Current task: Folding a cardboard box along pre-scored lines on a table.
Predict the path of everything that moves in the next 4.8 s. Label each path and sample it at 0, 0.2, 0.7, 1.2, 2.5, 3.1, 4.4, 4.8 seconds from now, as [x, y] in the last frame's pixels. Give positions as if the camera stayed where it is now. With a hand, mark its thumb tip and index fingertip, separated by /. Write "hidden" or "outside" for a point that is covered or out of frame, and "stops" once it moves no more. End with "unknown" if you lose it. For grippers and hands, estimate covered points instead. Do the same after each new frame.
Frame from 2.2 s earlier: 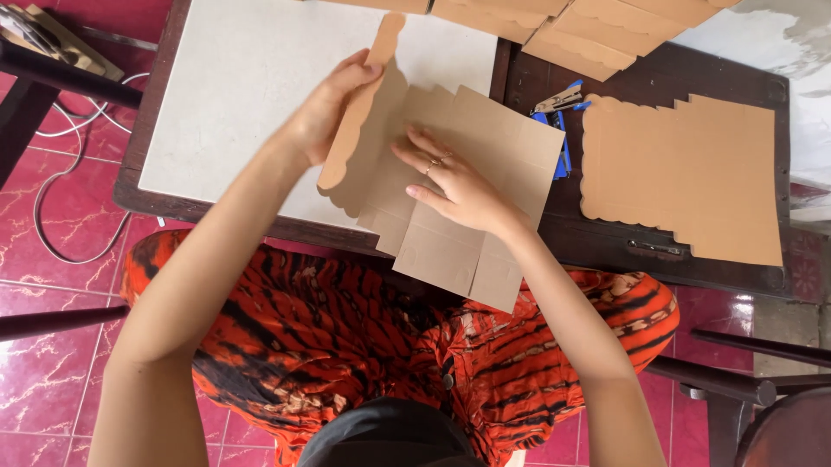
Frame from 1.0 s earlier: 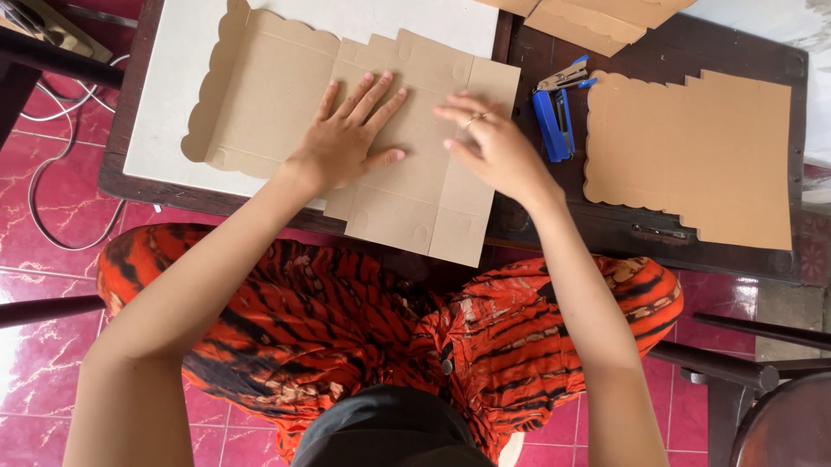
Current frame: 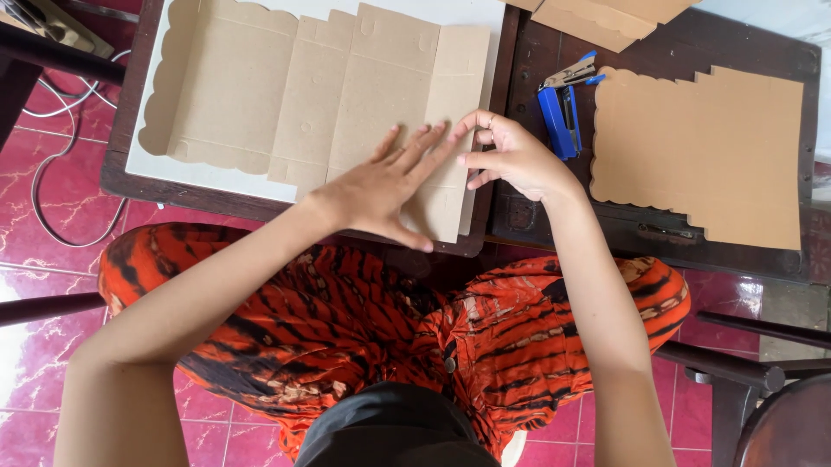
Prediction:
brown die-cut cardboard box blank: [316, 106] [311, 102] [304, 85] [299, 62] [300, 74] [289, 71] [296, 63] [300, 61]
left hand: [438, 258]/[462, 136] [430, 266]/[467, 163] [433, 211]/[448, 145] [435, 184]/[436, 142] [420, 117]/[418, 104] [410, 145]/[439, 112] [411, 163]/[421, 139] [400, 146]/[415, 105]
right hand: [459, 159]/[450, 136] [456, 157]/[450, 132] [455, 143]/[450, 113] [437, 154]/[427, 134] [440, 130]/[445, 101] [428, 150]/[433, 115] [422, 168]/[427, 140] [429, 162]/[430, 143]

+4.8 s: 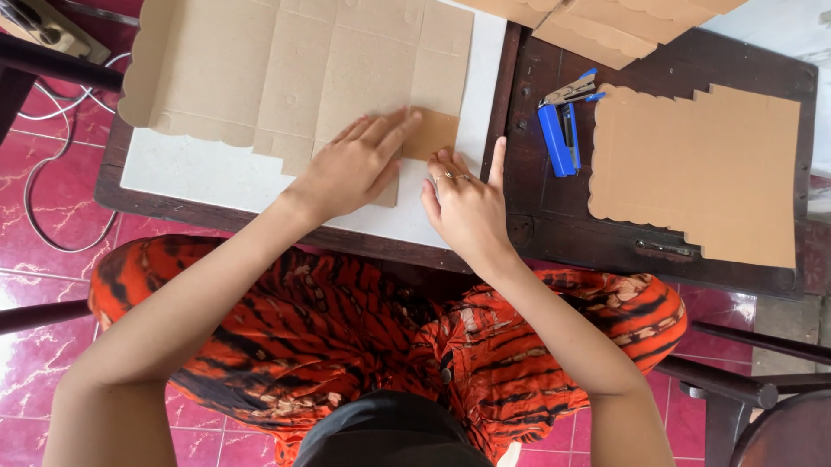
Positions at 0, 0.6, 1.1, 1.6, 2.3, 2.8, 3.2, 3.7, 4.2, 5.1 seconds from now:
brown die-cut cardboard box blank: [299, 78] [297, 80] [304, 112] [293, 151] [295, 155] stops
left hand: [398, 163]/[414, 123] [419, 167]/[436, 108] [417, 157]/[436, 133] [424, 165]/[443, 123] [432, 172]/[451, 141] [421, 162]/[403, 87] [403, 167]/[435, 108] [416, 202]/[435, 129] [436, 214]/[426, 135] [455, 197]/[427, 136]
right hand: [427, 179]/[428, 160] [465, 136]/[464, 104] [462, 127]/[487, 81] [452, 148]/[481, 87] [458, 121]/[472, 80] [454, 127]/[464, 107] [455, 145]/[434, 155] [477, 162]/[429, 143] [439, 179]/[431, 133] [435, 194]/[435, 140]

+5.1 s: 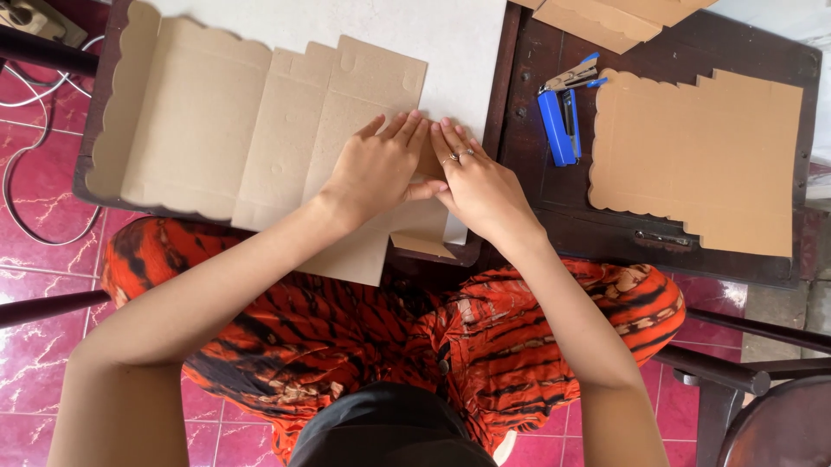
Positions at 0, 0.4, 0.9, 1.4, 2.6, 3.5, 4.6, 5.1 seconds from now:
brown die-cut cardboard box blank: [286, 148] [282, 130] [282, 132] [287, 130] [321, 129] [336, 86] stops
left hand: [454, 188]/[425, 124] [443, 195]/[428, 122] [447, 182]/[431, 121] [428, 171]/[433, 111] [385, 131]/[404, 104] [395, 144]/[423, 83] [402, 143]/[412, 92] [366, 204]/[408, 111]
right hand: [434, 184]/[434, 128] [420, 196]/[439, 134] [419, 189]/[439, 123] [447, 147]/[446, 99] [496, 111]/[507, 75] [421, 233]/[405, 197] [433, 205]/[404, 169] [433, 209]/[403, 164]

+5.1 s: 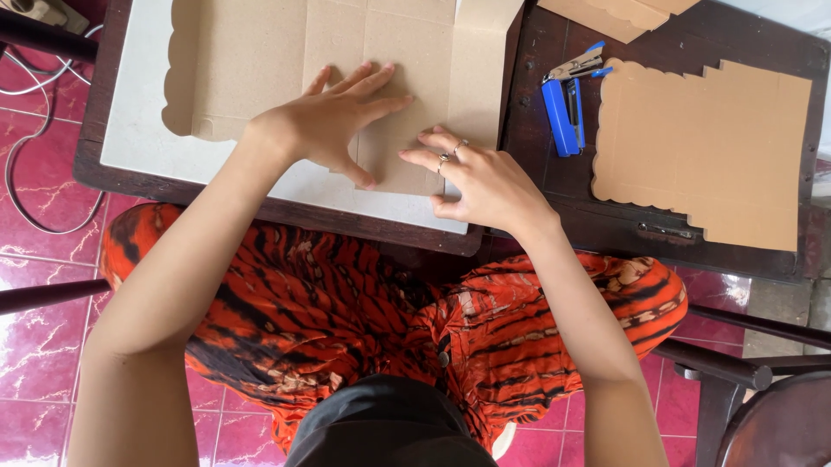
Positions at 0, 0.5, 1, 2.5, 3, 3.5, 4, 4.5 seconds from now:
left hand: [368, 193]/[411, 98] [377, 215]/[420, 108] [395, 153]/[417, 145] [396, 92]/[417, 54] [394, 114]/[409, 60] [392, 117]/[413, 69] [391, 110]/[414, 69] [390, 119]/[416, 76]
right hand: [436, 199]/[405, 152] [442, 175]/[429, 171] [453, 147]/[443, 142] [417, 159]/[408, 131] [420, 165]/[399, 132] [425, 174]/[399, 133] stops

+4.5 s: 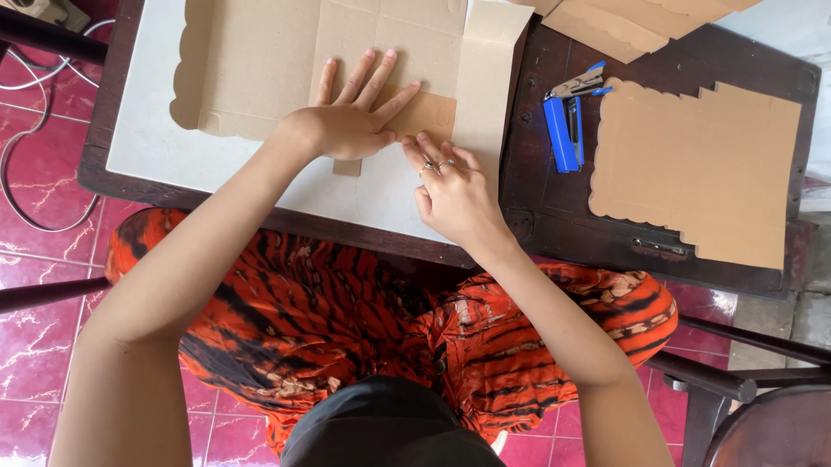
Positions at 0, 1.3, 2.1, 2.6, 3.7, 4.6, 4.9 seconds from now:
brown die-cut cardboard box blank: [344, 70] [342, 86] [344, 135] [343, 141] [343, 160] stops
left hand: [393, 130]/[419, 88] [409, 82]/[398, 104] [398, 106]/[387, 33] [395, 115]/[383, 39] [395, 99]/[425, 79] [388, 126]/[420, 114] [377, 164]/[418, 116]
right hand: [429, 181]/[407, 142] [441, 174]/[438, 170] [450, 179]/[430, 187] [450, 158]/[437, 151] [463, 127]/[503, 74] [452, 133]/[455, 125] [441, 140]/[445, 134]

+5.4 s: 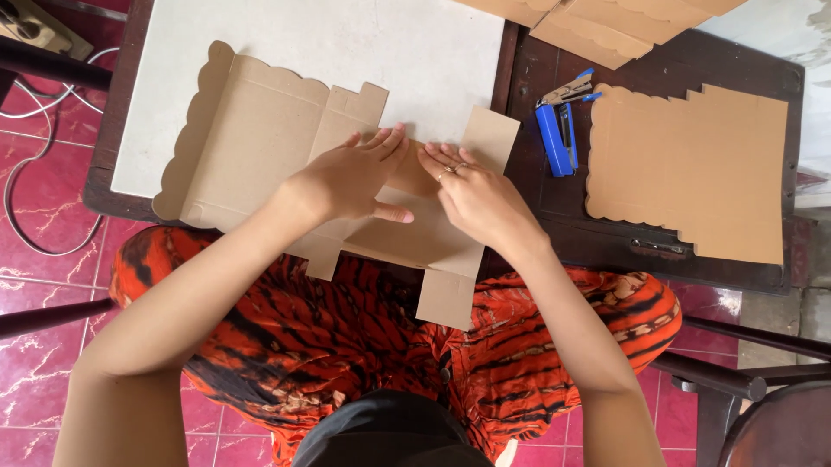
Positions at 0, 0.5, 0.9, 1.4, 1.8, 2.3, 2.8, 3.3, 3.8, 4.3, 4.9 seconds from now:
brown die-cut cardboard box blank: [332, 176] [334, 174] [334, 170] [332, 172] [331, 171] [331, 169] [320, 146] [318, 146] [318, 144] [315, 131] [321, 101]
left hand: [415, 226]/[405, 146] [411, 211]/[406, 141] [405, 162]/[406, 134] [395, 158]/[402, 136] [393, 172]/[401, 139] [400, 162]/[405, 141] [364, 77]/[380, 75] [401, 170]/[411, 159] [379, 254]/[399, 200] [376, 232]/[401, 198] [395, 128]/[388, 135]
right hand: [447, 185]/[419, 157] [421, 181]/[414, 142] [412, 184]/[412, 139] [401, 187]/[405, 137] [402, 189]/[405, 136] [415, 181]/[416, 133] [441, 159]/[443, 119] [442, 177]/[445, 182] [471, 284]/[416, 210] [467, 181]/[453, 174] [465, 144]/[460, 113]

